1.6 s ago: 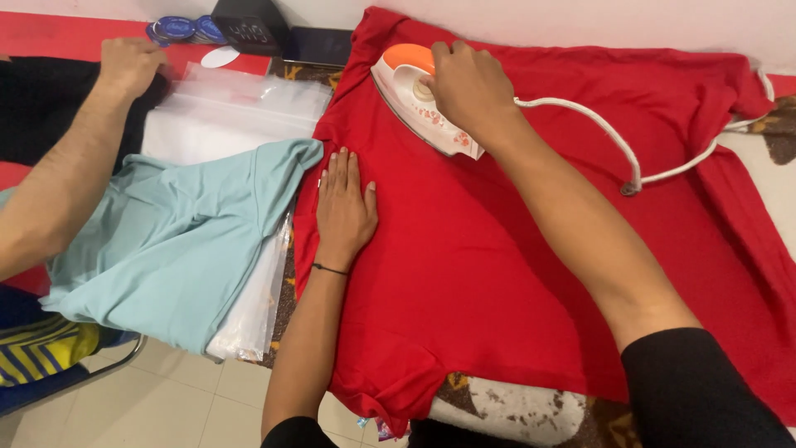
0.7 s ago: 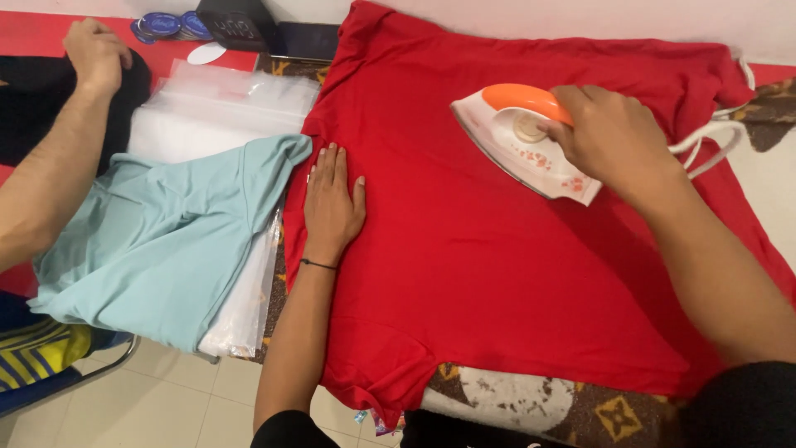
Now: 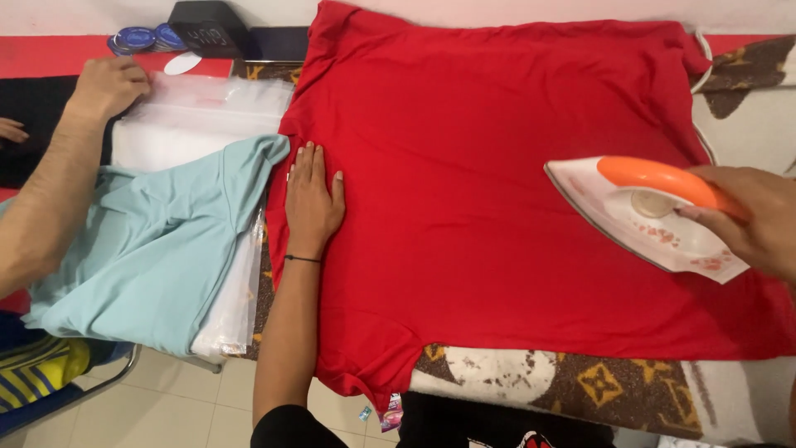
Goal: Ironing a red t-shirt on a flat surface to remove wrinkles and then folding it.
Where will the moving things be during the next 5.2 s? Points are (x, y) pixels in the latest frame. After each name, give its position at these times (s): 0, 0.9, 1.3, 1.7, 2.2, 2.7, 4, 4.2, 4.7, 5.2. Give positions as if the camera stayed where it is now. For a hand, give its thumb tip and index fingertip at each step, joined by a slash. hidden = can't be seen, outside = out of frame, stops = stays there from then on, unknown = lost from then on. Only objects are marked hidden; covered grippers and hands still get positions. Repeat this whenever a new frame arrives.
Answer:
white and orange iron: (647, 212) (552, 216) (472, 231) (437, 162) (502, 174) (623, 217) (434, 294) (508, 276) (708, 222) (672, 204)
right hand: (687, 212)/(681, 179) (582, 217)/(591, 176) (502, 225)/(495, 192) (454, 151)/(469, 127) (525, 161)/(524, 135) (663, 219)/(663, 178) (463, 310)/(447, 274) (544, 298)/(532, 254) (740, 214)/(778, 213) (707, 196)/(752, 191)

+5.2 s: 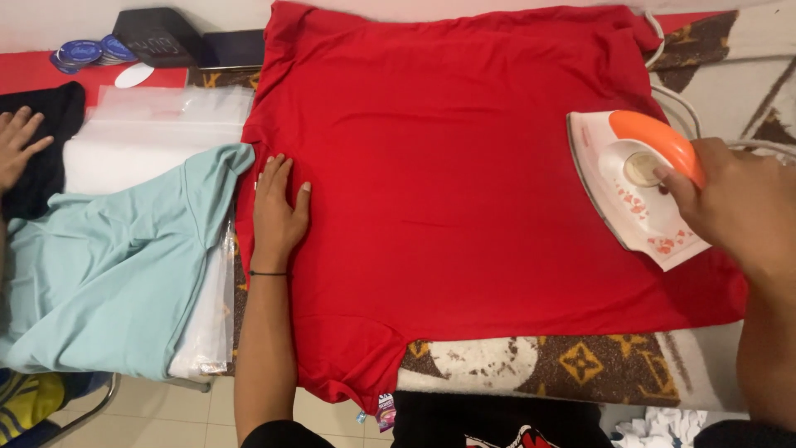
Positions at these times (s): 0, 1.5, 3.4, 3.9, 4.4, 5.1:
white and orange iron: (634, 180) (448, 132) (768, 67) stops
left hand: (304, 186)/(290, 161) (301, 187)/(287, 163) (308, 186)/(293, 162) (306, 184)/(297, 162) (280, 174)/(247, 164) (263, 142)/(252, 138)
right hand: (665, 170)/(706, 162) (451, 122)/(456, 101) outside unknown

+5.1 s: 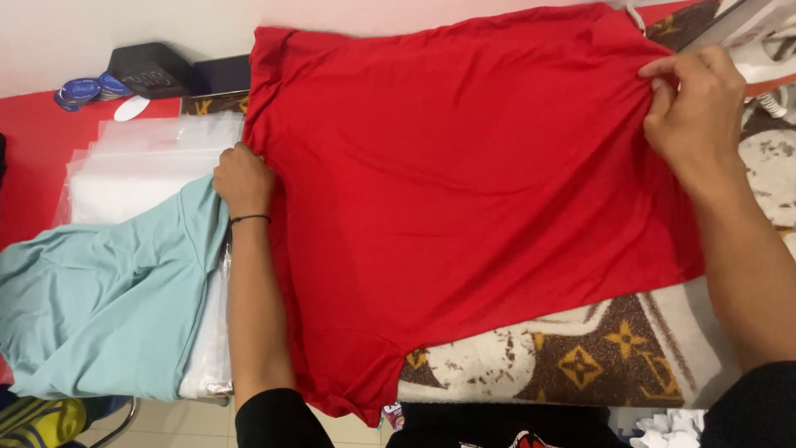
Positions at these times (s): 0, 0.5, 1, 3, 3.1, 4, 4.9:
white and orange iron: (759, 50) (759, 50) (759, 50) hidden (695, 75) (654, 165) (547, 202)
red t-shirt: (460, 180) (440, 146) (449, 148) (455, 152) stops
left hand: (256, 161)/(245, 157) (216, 100)/(207, 88) (293, 230)/(254, 241) (295, 211)/(280, 185) stops
right hand: (669, 82)/(645, 71) (645, 37)/outside (653, 175)/(687, 168) unknown

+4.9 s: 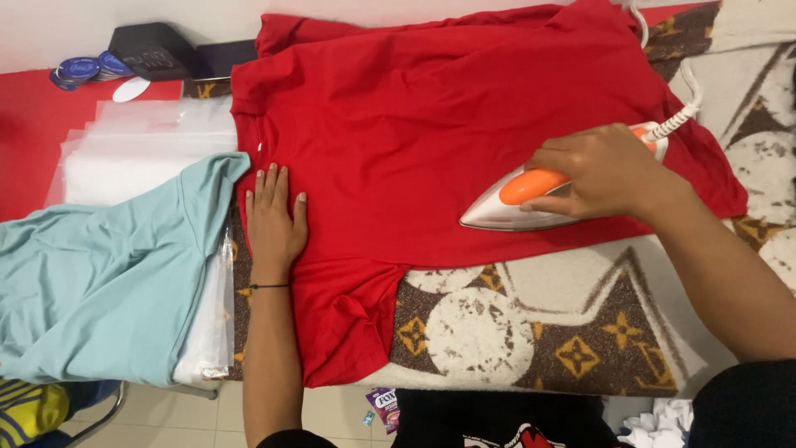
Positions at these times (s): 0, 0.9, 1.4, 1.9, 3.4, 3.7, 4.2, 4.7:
white and orange iron: (553, 189) (437, 208) (326, 218) (362, 230) (398, 218) (403, 214) stops
red t-shirt: (466, 143) (466, 143) (466, 143) (466, 143) (426, 141) (428, 144) (453, 141) (449, 140)
left hand: (301, 197)/(285, 169) (232, 198)/(226, 179) (164, 213)/(191, 213) (208, 204)/(218, 216) (248, 223)/(245, 218) (259, 223)/(255, 214) (261, 200)/(254, 193) (259, 200)/(253, 193)
right hand: (527, 206)/(537, 170) (445, 208)/(469, 178) (312, 219)/(348, 193) (350, 230)/(376, 197) (395, 223)/(403, 184) (518, 158)/(531, 163) (735, 171)/(751, 180) (627, 133)/(641, 108)

